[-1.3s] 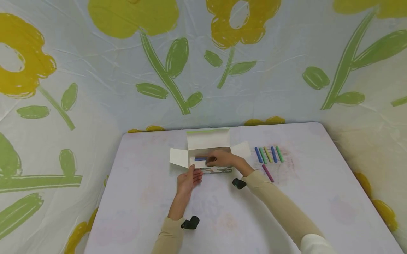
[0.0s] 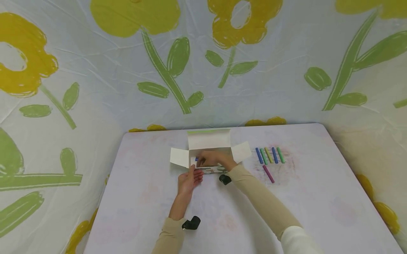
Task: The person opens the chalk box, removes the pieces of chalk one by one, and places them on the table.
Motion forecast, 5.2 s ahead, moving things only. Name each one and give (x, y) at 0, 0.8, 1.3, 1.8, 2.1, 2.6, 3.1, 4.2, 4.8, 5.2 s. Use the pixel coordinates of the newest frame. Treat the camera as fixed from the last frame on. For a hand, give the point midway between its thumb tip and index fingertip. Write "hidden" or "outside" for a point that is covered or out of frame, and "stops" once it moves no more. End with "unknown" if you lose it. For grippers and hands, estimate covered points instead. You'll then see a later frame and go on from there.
red chalk stick: hidden (203, 155) (217, 149) (233, 142) (246, 138) (265, 144) (274, 159) (273, 172) stops
right hand: (206, 168) (212, 159) (224, 150) (239, 143) (253, 139) (272, 145) (282, 159) (280, 163) (270, 143) (256, 137)

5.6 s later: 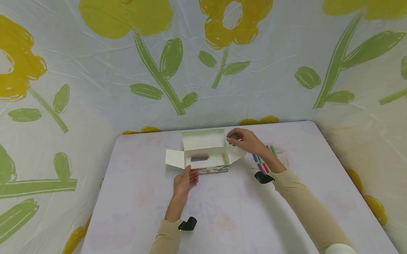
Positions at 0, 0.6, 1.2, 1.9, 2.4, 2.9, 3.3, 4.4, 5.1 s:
brown chalk stick: (200, 157) (200, 157) (200, 157) (200, 157) (198, 158) (196, 159) (195, 160) (217, 150) (239, 140)
right hand: (235, 140) (219, 149) (210, 158) (205, 162) (199, 164) (197, 164) (200, 162) (223, 147) (248, 136)

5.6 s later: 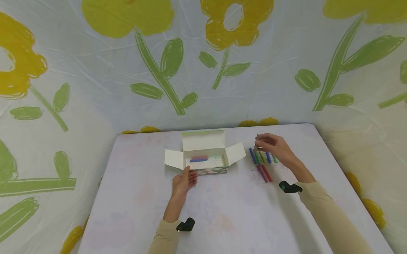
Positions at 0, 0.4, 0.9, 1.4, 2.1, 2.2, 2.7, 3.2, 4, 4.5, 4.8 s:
brown chalk stick: (256, 143) (266, 153) (271, 169) stops
right hand: (264, 141) (273, 150) (279, 165) (276, 168) (271, 148) (270, 145) (258, 140) (244, 138) (215, 150) (207, 158) (203, 159)

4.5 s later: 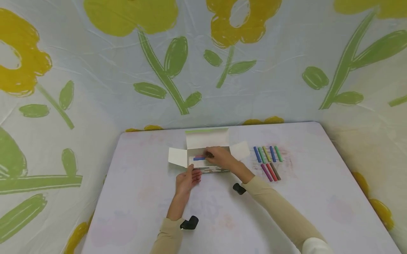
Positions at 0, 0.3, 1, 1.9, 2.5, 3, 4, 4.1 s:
blue chalk stick: (200, 159) (200, 159) (200, 159) (200, 159) (200, 159) (200, 165) (216, 152) (217, 150)
right hand: (211, 158) (207, 158) (209, 161) (215, 158) (213, 161) (209, 163) (224, 154) (226, 153)

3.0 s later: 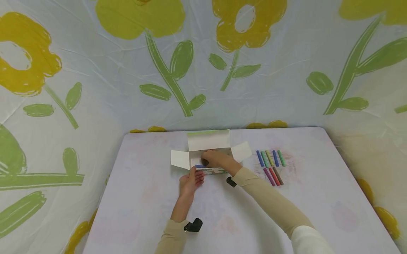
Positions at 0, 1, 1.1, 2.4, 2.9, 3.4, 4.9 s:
blue chalk stick: (202, 167) (218, 153) (220, 151) (271, 146) (282, 159) (287, 173) (281, 174)
right hand: (212, 165) (227, 156) (228, 155) (278, 149) (289, 161) (294, 174) (279, 151)

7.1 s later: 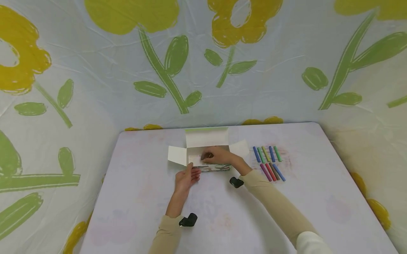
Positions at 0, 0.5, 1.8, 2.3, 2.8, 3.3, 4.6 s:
pale pink chalk stick: hidden hidden (207, 158) (217, 151) (230, 143) (248, 138) (282, 163)
right hand: (209, 160) (206, 165) (213, 159) (224, 151) (236, 143) (255, 138) (289, 162)

